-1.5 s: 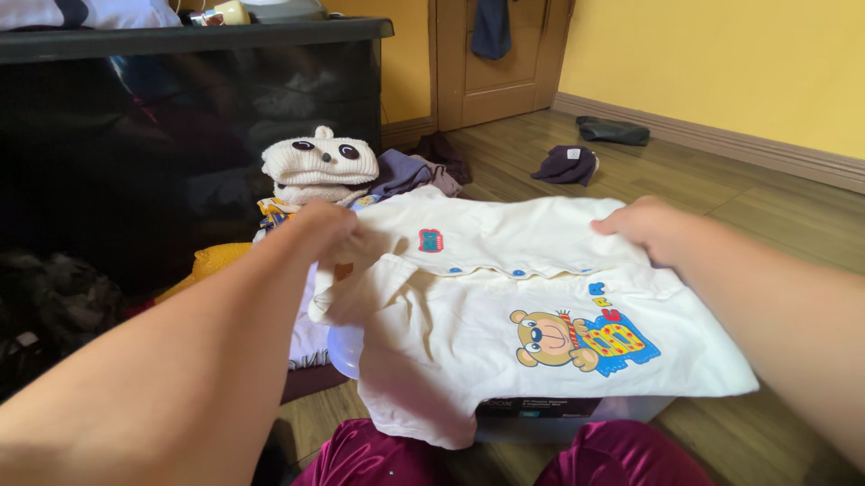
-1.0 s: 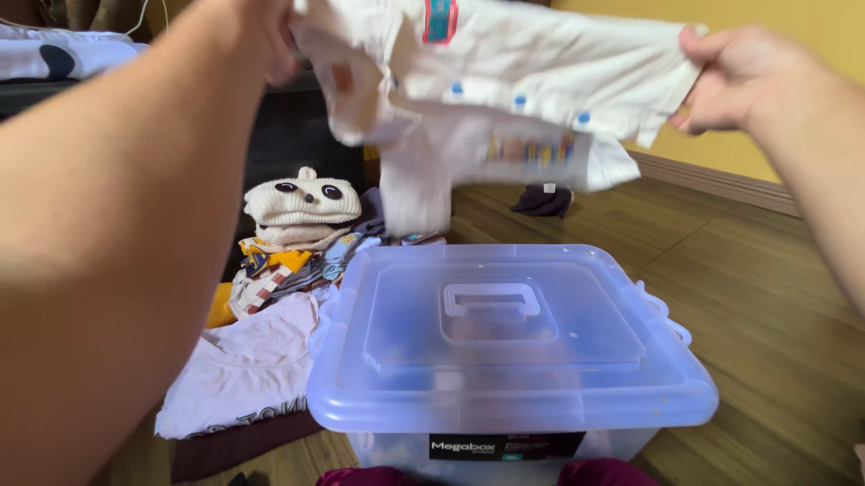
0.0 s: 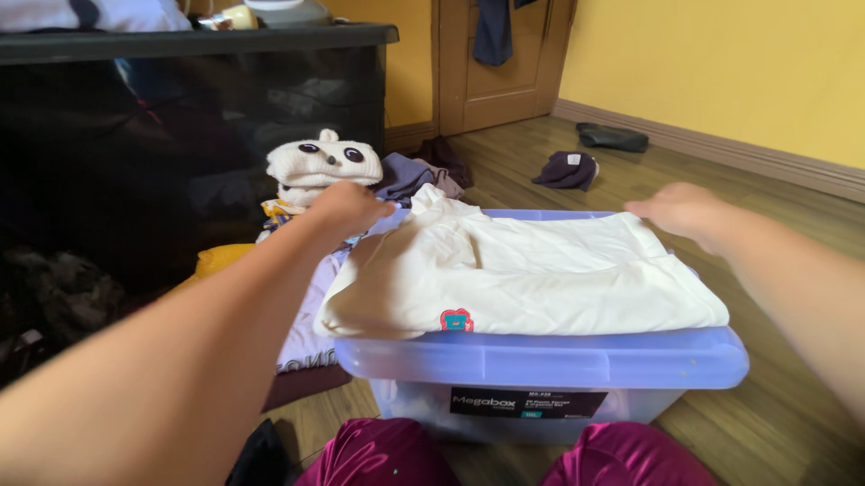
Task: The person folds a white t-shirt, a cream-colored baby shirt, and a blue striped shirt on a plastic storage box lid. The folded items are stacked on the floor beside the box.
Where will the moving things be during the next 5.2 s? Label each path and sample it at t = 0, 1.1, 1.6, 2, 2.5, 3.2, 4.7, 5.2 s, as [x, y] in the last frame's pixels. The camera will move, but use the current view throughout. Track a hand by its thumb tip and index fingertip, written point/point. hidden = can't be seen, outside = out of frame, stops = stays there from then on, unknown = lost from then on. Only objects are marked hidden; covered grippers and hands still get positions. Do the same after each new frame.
cream baby shirt with bear print: [514, 274] [511, 278] [493, 277] [502, 254] [502, 273] [537, 279] [491, 284] [484, 286]
left hand: [389, 213]/[367, 218] [421, 206]/[425, 190] [430, 191]/[418, 199] [406, 143]/[410, 146] [400, 230]/[420, 210] [444, 319]/[464, 280] [440, 252]/[421, 243] [472, 279]/[459, 241]
right hand: [630, 221]/[640, 228] [614, 232]/[609, 227] [601, 218]/[600, 218] [628, 198]/[632, 197] [672, 290]/[664, 279] [482, 316]/[469, 258] [638, 236]/[643, 249] [563, 250]/[562, 241]

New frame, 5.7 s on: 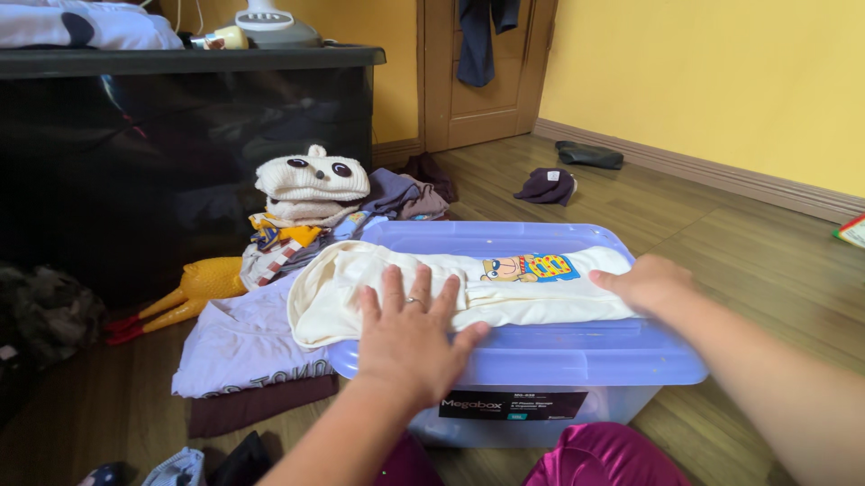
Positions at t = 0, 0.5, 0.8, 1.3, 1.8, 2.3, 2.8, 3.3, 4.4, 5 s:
cream baby shirt with bear print: [466, 290] [504, 288] [463, 277] [469, 279] [462, 292] [456, 256] [242, 294] [190, 277] [223, 355] [223, 355]
blue striped baby shirt: [176, 470] [176, 470] [176, 470] [176, 470] [176, 470] [176, 470] [176, 470] [176, 470] [124, 427] [479, 283]
left hand: [481, 325]/[447, 273] [600, 358]/[556, 302] [491, 206]/[524, 241] [428, 240]/[430, 242] [467, 293]/[446, 246] [419, 252]/[417, 263] [255, 241]/[286, 241] [191, 254]/[214, 257] [206, 315]/[200, 312] [399, 259]/[409, 253]
right hand: [588, 276]/[633, 282] [649, 245]/[648, 249] [582, 194]/[579, 202] [512, 226]/[511, 216] [489, 292]/[495, 260] [471, 242]/[466, 211] [344, 358]/[282, 328] [334, 333]/[319, 304] [368, 313]/[371, 276] [692, 30]/[657, 44]

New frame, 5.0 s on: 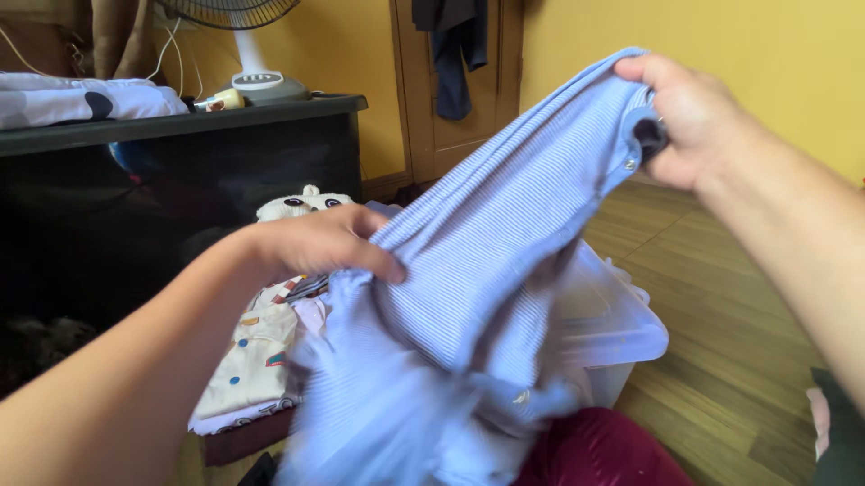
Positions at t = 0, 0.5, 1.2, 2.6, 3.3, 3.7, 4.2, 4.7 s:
blue striped baby shirt: [466, 283] [563, 211] [542, 296] [553, 330] [481, 361] [482, 342] [509, 344] [506, 343]
left hand: [395, 267]/[405, 264] [366, 118]/[370, 97] [462, 312]/[430, 309] [421, 246]/[428, 244] [374, 218]/[396, 241] [403, 254]/[428, 256] [456, 257]/[480, 271] [462, 262]/[484, 276]
right hand: [622, 59]/[597, 71] outside/[743, 0] [460, 296]/[459, 291] [505, 232]/[506, 244] [441, 287]/[441, 251] [477, 203]/[442, 225] [506, 213]/[469, 242] [497, 216]/[468, 243]

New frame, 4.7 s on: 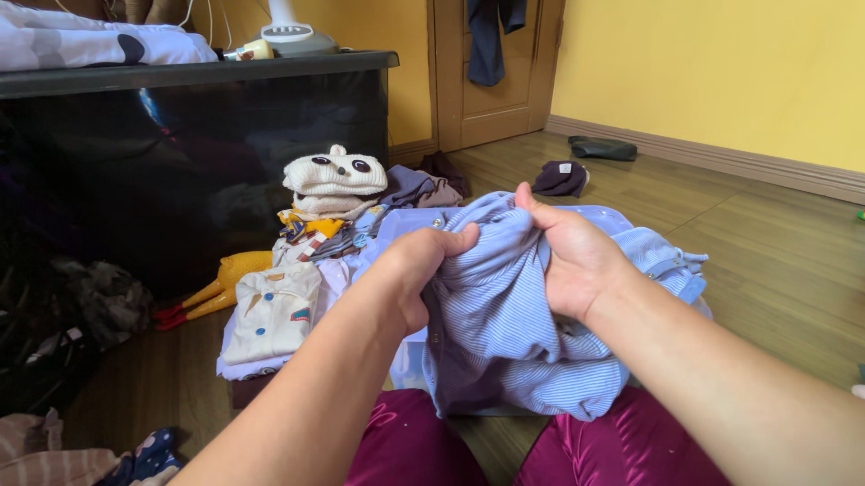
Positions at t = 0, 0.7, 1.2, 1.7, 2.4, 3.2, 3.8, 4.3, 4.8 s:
blue striped baby shirt: [520, 311] [532, 316] [519, 311] [514, 357] [519, 346] [516, 305] [522, 318] [507, 315] [520, 326]
left hand: [479, 227]/[500, 243] [471, 207]/[489, 206] [430, 209]/[443, 211] [336, 241]/[335, 236] [530, 274]/[514, 261] [496, 197]/[502, 212] [511, 219]/[520, 237] [491, 198]/[518, 223] [519, 194]/[547, 216]
right hand: [519, 181]/[487, 207] [518, 156]/[511, 198] [540, 172]/[531, 188] [542, 315]/[527, 279] [550, 317]/[554, 293] [556, 157]/[517, 176] [552, 157]/[506, 195] [532, 174]/[493, 207] [505, 185]/[495, 200]

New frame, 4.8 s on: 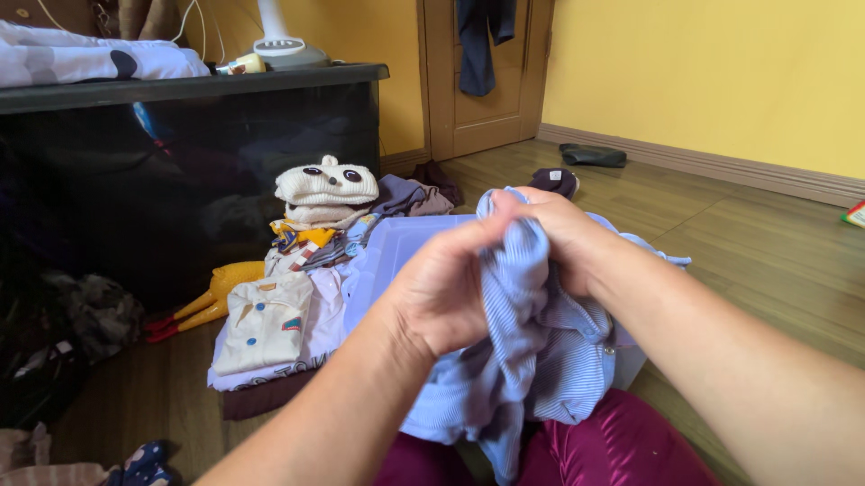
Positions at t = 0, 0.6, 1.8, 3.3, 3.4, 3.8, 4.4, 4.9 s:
blue striped baby shirt: [514, 331] [494, 321] [482, 324] [449, 249] [449, 237] [502, 321] [527, 332] [516, 329]
left hand: [510, 202]/[537, 223] [475, 176]/[498, 184] [348, 198]/[372, 208] unknown
right hand: [498, 192]/[488, 206] [543, 127]/[534, 174] [592, 178]/[586, 203] [527, 135]/[487, 137] [567, 103]/[529, 121] [602, 239]/[611, 229] [650, 187]/[665, 185] [590, 256]/[600, 255]

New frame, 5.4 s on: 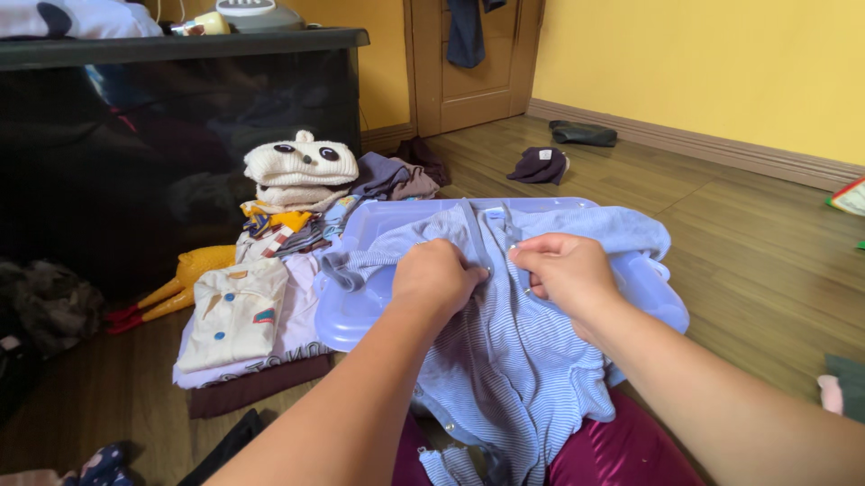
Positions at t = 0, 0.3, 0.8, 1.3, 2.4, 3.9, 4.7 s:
left hand: [480, 273]/[462, 273] [481, 262]/[475, 265] [485, 261]/[481, 242] [479, 260]/[485, 247] [478, 246]/[458, 242] [465, 258]/[442, 253] [483, 261]/[479, 257]
right hand: [509, 256]/[511, 256] [498, 258]/[500, 258] [504, 247]/[511, 248] [509, 245]/[516, 253] [492, 250]/[488, 247] [523, 295]/[544, 274] [519, 250]/[520, 255]

